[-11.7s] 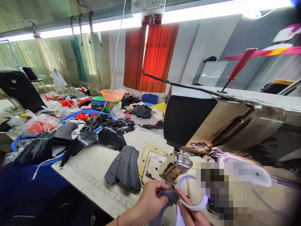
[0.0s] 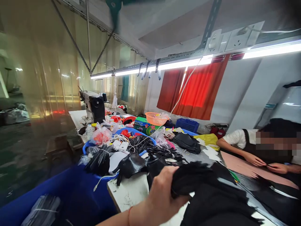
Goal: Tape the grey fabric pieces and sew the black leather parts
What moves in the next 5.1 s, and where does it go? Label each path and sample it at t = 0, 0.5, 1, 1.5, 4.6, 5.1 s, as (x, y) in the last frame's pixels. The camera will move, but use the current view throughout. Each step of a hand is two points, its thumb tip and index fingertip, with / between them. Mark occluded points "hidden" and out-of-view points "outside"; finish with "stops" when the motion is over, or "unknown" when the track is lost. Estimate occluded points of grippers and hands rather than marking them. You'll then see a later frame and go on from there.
stack of dark grey fabric pieces: (212, 195) (219, 221) outside outside outside hidden
left hand: (187, 198)/(184, 172) (206, 220)/(193, 197) outside outside outside (72, 210)/(64, 197)

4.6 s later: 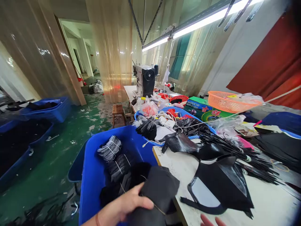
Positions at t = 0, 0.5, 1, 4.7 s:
black leather shoe upper: (221, 185) (221, 185) (218, 173) hidden
left hand: (151, 207)/(154, 186) (129, 151)/(124, 141) (198, 193)/(199, 171) unknown

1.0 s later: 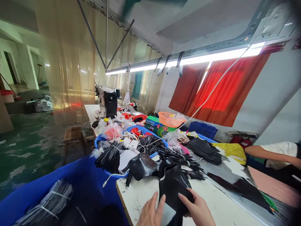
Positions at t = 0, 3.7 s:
left hand: (164, 224)/(161, 194) outside

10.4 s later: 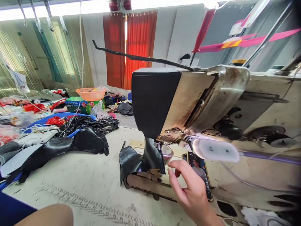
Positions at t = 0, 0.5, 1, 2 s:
black leather shoe upper: (142, 159) (142, 159) (139, 155) (150, 147)
right hand: (170, 172)/(167, 168) (167, 182)/(164, 181) (162, 171)/(159, 166) (165, 169)/(160, 164)

